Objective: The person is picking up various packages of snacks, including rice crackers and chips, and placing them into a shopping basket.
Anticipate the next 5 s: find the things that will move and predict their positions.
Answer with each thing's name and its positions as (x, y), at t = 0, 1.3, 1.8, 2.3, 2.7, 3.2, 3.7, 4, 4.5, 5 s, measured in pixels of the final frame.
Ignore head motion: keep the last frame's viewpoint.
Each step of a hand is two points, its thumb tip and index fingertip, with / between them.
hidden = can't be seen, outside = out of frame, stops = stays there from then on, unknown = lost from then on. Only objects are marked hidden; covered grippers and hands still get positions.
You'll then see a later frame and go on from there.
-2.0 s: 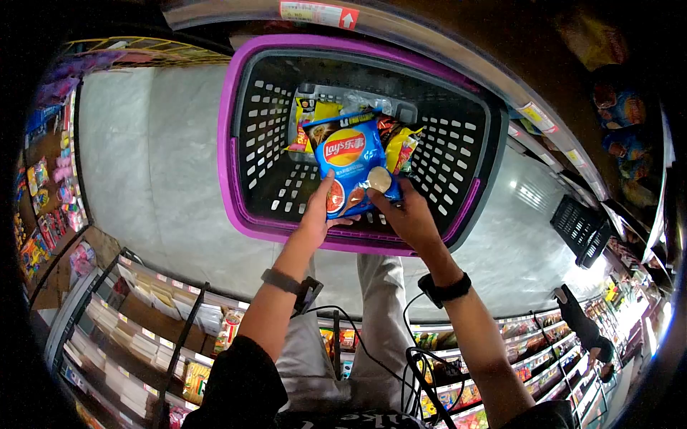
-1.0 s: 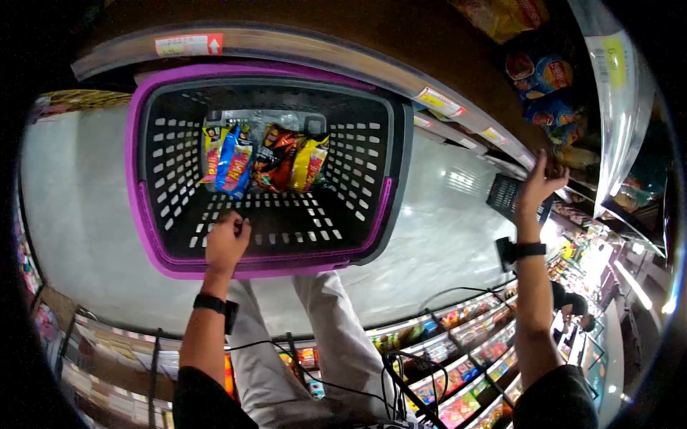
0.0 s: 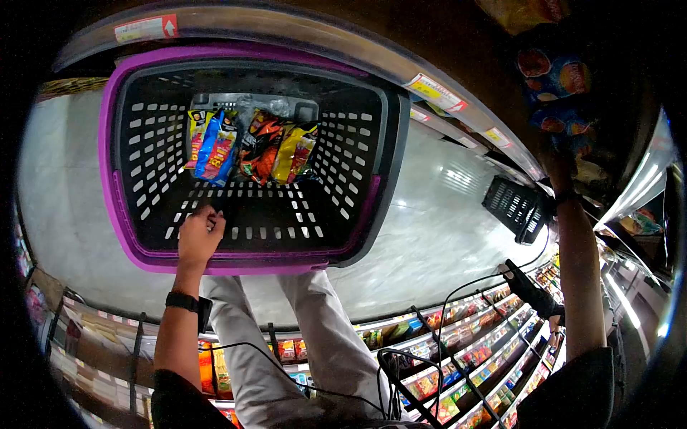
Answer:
light blue chip bag: (562, 123) (194, 164) (194, 129) stops
pink Lay's chip bag: hidden hidden hidden hidden (45, 211) (194, 237) (263, 163) (239, 140) stops
left hand: (221, 214)/(214, 217) (203, 177)/(204, 173) (180, 244)/(177, 227) (134, 298)/(123, 273) (49, 303)/(59, 260) (152, 271)/(195, 259) (160, 253)/(183, 249) (150, 251)/(172, 247) (135, 257)/(154, 253) (130, 253)/(145, 248)
right hand: (546, 141)/(555, 137) (225, 271)/(224, 255) unknown

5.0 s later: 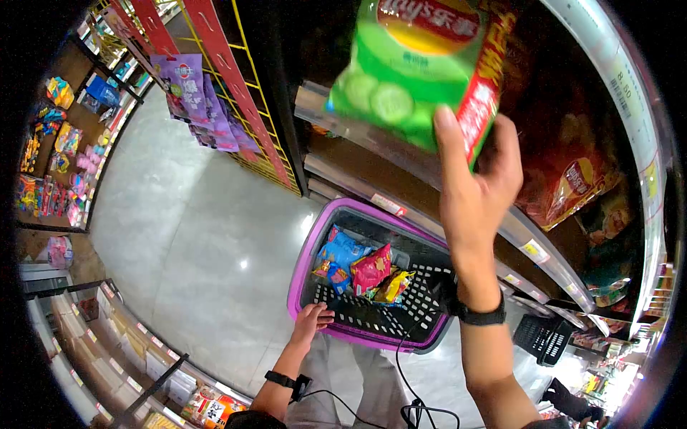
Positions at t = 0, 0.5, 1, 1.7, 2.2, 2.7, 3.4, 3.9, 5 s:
green cucumber Lay's chip bag: (421, 66) (367, 301) (390, 312) (411, 283) (417, 291) stops
red Lay's chip bag: (567, 180) (567, 180) (567, 180) (567, 180) (555, 175) (512, 266) (413, 319) (371, 307) (369, 306)
left hand: (321, 305)/(326, 307) (331, 306)/(360, 302) (372, 316)/(391, 312) (350, 307)/(351, 313) (378, 323)/(382, 325) (425, 333)/(429, 322) (397, 325)/(409, 312) (384, 315)/(379, 314) (414, 316)/(407, 314)
right hand: (434, 102)/(452, 109) (390, 341)/(400, 323) (402, 349)/(404, 334) (410, 303)/(407, 301) (540, 213)/(544, 200) (517, 315)/(542, 283) (458, 365)/(449, 351) (512, 318)/(511, 312) (601, 293)/(620, 286)

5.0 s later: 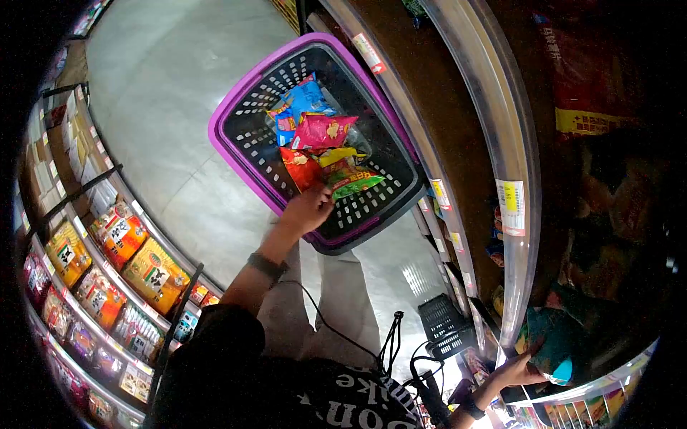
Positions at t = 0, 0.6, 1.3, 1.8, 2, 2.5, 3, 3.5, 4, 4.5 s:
teal Lay's chip bag: (553, 345) (572, 330) (371, 197) (284, 172) (293, 167) (292, 99) stops
shiny dark green chip bag: hidden hidden (541, 345) (541, 345) (541, 345) (541, 345) (541, 345) (541, 345) (536, 357) (547, 316)
left hand: (330, 198)/(326, 191) (339, 193)/(334, 183) (297, 172)/(311, 147) (256, 155)/(279, 162) (257, 150)/(283, 158) (242, 162)/(257, 178) (293, 182)/(300, 192) (341, 212)/(340, 210) (341, 212)/(335, 220) (335, 195)/(331, 201)
right hand: (537, 342)/(558, 357) (551, 345)/(572, 340) (357, 232)/(377, 193) (269, 176)/(285, 162) (274, 158)/(286, 164) (288, 134)/(295, 127) (494, 317)/(501, 315) (528, 352)/(521, 359) (498, 348)/(520, 351) (532, 334)/(528, 323)

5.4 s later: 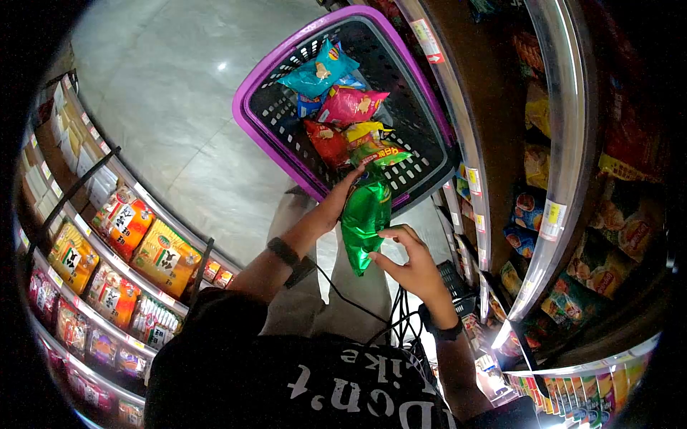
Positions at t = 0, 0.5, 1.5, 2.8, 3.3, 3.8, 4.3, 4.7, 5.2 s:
shiny dark green chip bag: (366, 217) (374, 163) (417, 223) stops
yellow Lay's chip can: hidden hidden hidden (547, 420) outside outside (534, 424) (565, 406) (616, 345)
left hand: (361, 166)/(375, 172) (345, 143)/(351, 153) (346, 338)/(345, 315) unknown
right hand: (377, 253)/(384, 232) (402, 253)/(410, 237) (544, 426)/(562, 417) unknown

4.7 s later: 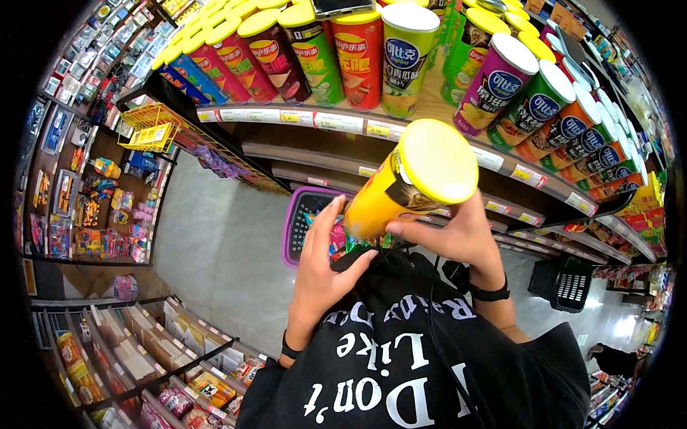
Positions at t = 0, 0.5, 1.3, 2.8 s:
yellow Lay's chip can: (408, 182) (472, 106) (460, 74) hidden
left hand: (370, 250)/(341, 198) (349, 258)/(322, 212) (340, 267)/(320, 226) outside
right hand: (395, 225)/(409, 160) (439, 118)/(475, 100) (433, 92)/(480, 62) (247, 396)/(250, 392)

